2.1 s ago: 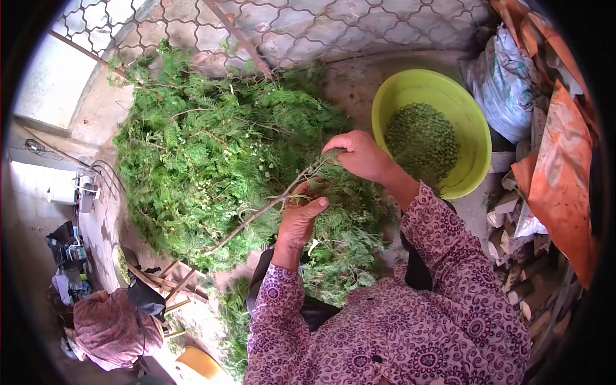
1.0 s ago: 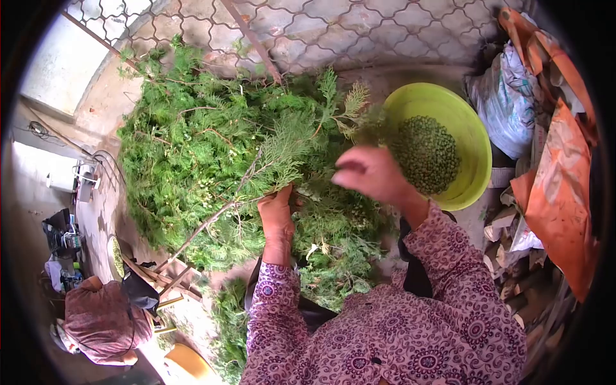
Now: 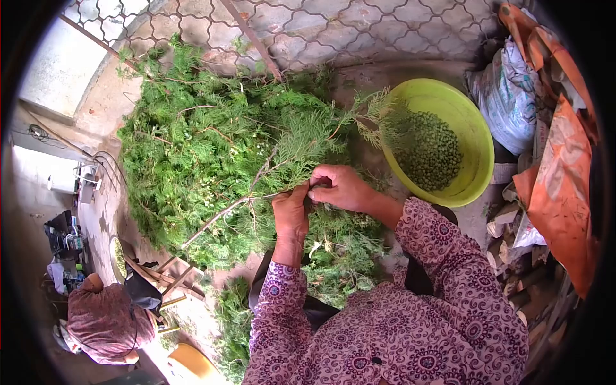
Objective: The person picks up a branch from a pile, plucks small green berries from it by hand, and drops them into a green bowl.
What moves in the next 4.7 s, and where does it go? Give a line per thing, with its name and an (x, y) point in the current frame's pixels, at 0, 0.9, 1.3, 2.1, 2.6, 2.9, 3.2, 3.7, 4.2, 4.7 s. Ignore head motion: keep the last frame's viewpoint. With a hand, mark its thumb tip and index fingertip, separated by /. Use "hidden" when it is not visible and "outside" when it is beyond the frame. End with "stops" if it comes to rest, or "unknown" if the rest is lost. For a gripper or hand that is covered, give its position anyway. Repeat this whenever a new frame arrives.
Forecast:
long forked cypress branch: (291, 157) (276, 153) (279, 156) (285, 156) (281, 153) (266, 150) (266, 148) (291, 154) (289, 153) (290, 161)
handful of small green berries: hidden (328, 194) hidden hidden (332, 195) (381, 144) (428, 116) hidden hidden hidden
left hand: (301, 181)/(307, 180) (285, 179)/(290, 180) (289, 181)/(293, 182) (297, 180)/(300, 183) (290, 180)/(293, 183) (269, 184)/(271, 181) (264, 183)/(270, 182) (289, 183)/(292, 182) (269, 183)/(275, 183) (281, 180)/(290, 181)
right hand: (313, 191)/(313, 187) (321, 180)/(318, 186) (316, 196)/(316, 197) (316, 213)/(330, 198) (321, 210)/(327, 200) (374, 152)/(375, 143) (426, 116)/(433, 103) (377, 144)/(369, 127) (357, 153)/(351, 145) (341, 202)/(325, 166)

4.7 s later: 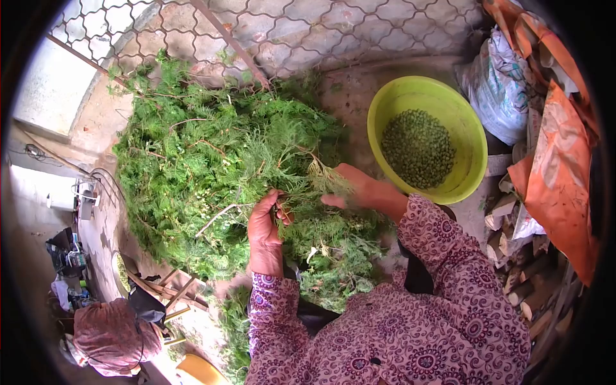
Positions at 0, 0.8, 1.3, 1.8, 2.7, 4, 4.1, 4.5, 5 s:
long forked cypress branch: (276, 171) (291, 179) (259, 178) (268, 172) (231, 187) (233, 191) (234, 192) (239, 192) (226, 200)
left hand: (269, 191)/(278, 192) (327, 194)/(324, 178) (279, 186)/(289, 171) (299, 209)/(302, 171) (255, 185)/(257, 185) (270, 197)/(272, 195) (269, 199)/(273, 197) (279, 204)/(276, 201) (262, 200)/(261, 200)
right hand: (329, 209)/(311, 174) (326, 203)/(316, 190) (313, 207)/(304, 189) (312, 196)/(306, 183) (324, 208)/(324, 205) (311, 188)/(309, 193) (320, 173)/(318, 177) (305, 215)/(302, 202) (317, 196)/(317, 199)

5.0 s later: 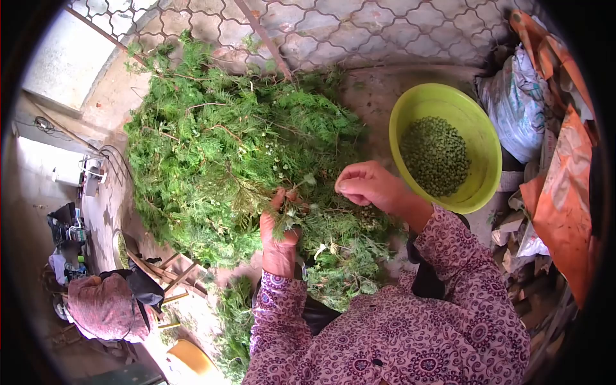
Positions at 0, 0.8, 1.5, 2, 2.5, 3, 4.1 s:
long forked cypress branch: (245, 188) (258, 179) (264, 179) (262, 174) (255, 180) (266, 179) (271, 181)
left hand: (283, 191)/(282, 191) (292, 191)/(297, 192) (300, 193)/(299, 192) (299, 187)/(300, 187) (291, 187)/(298, 185) (302, 185)/(305, 185) (300, 183)/(304, 183)
right hand: (342, 192)/(341, 195) (326, 190)/(318, 185) (341, 208)/(345, 217) (344, 201)/(340, 199) (347, 205)/(345, 200) (336, 209)/(331, 202) (450, 132)/(449, 121)

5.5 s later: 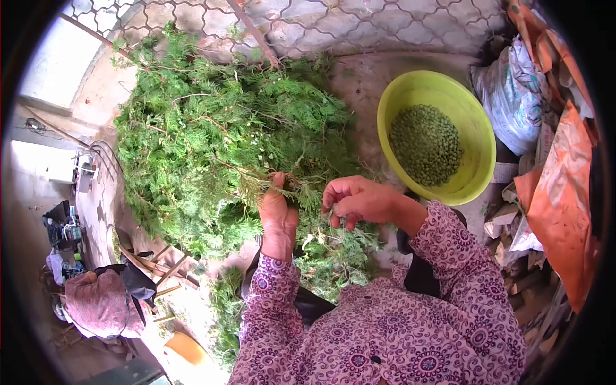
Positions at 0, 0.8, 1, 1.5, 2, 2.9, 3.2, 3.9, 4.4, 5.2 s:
long forked cypress branch: (241, 178) (246, 177) (249, 174) (232, 181) (226, 210) (283, 238) (269, 285) (455, 368) (323, 188) (351, 224)
left hand: (280, 174)/(276, 172) (288, 178)/(284, 177) (292, 179)/(288, 177) (265, 174)/(265, 173) (239, 193)/(243, 192) (311, 261)/(321, 252) (271, 342)/(285, 335) outside (329, 257)/(328, 244) (350, 219)/(345, 198)
right hand: (334, 210)/(328, 211) (310, 200)/(315, 181) (313, 194)/(313, 189) (321, 229)/(326, 239) (440, 131)/(444, 122) (442, 159)/(447, 149) (459, 147)/(461, 132) (377, 237)/(365, 185) (384, 203)/(376, 215) (393, 198)/(381, 204)

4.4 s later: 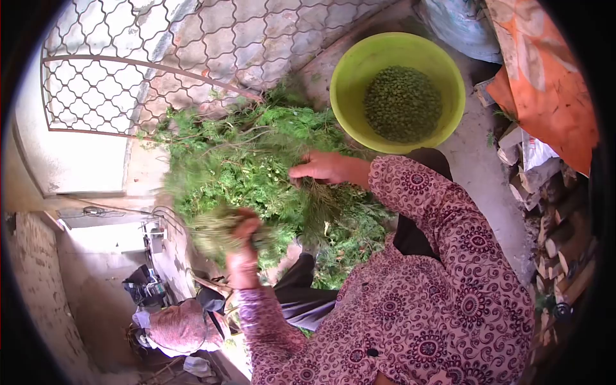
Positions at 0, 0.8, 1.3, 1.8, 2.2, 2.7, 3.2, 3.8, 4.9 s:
long forked cypress branch: (231, 183) (281, 198) (235, 365) hidden hidden hidden hidden hidden hidden
short cypress branch with berries: hidden (332, 189) (332, 189) (332, 189) (332, 189) (332, 189) (286, 161) (270, 171) (277, 185)
left hand: (254, 220)/(249, 212) (272, 195)/(274, 183) (249, 341)/(240, 334) (239, 286)/(241, 288) (288, 216)/(288, 213) (282, 221)/(278, 212) (260, 201)/(256, 191) (247, 195)/(245, 178) (261, 185)/(258, 183)
right hand: (288, 177)/(294, 186) (290, 171)/(303, 178) (305, 158)/(310, 162) (320, 177)/(332, 177) (347, 206)/(355, 202) (335, 197)/(336, 190) (271, 175)/(269, 173) (255, 184)/(250, 182) (244, 203)/(234, 193)

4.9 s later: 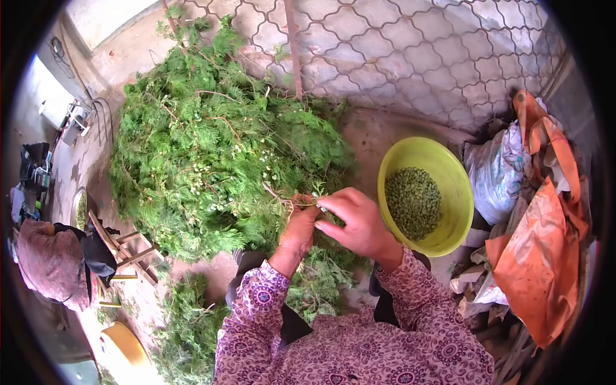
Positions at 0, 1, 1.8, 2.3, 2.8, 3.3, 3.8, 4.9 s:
short cypress branch with berries: (300, 204) (312, 216) (312, 216) (310, 215) (329, 234) (321, 240) (323, 228) (305, 210)
left hand: (318, 204)/(308, 195) (340, 215)/(338, 212) (335, 216)/(336, 214) (341, 228)/(342, 227) (338, 240)/(337, 237) (332, 252)/(330, 242) (338, 242)/(340, 234) (321, 214)/(323, 221)
right hand: (323, 223)/(324, 203) (375, 172)/(375, 170) (360, 196)/(355, 195) (392, 170)/(387, 172) (366, 200)/(364, 195) (345, 253)/(347, 237) (350, 214)/(353, 207) (360, 214)/(344, 197)

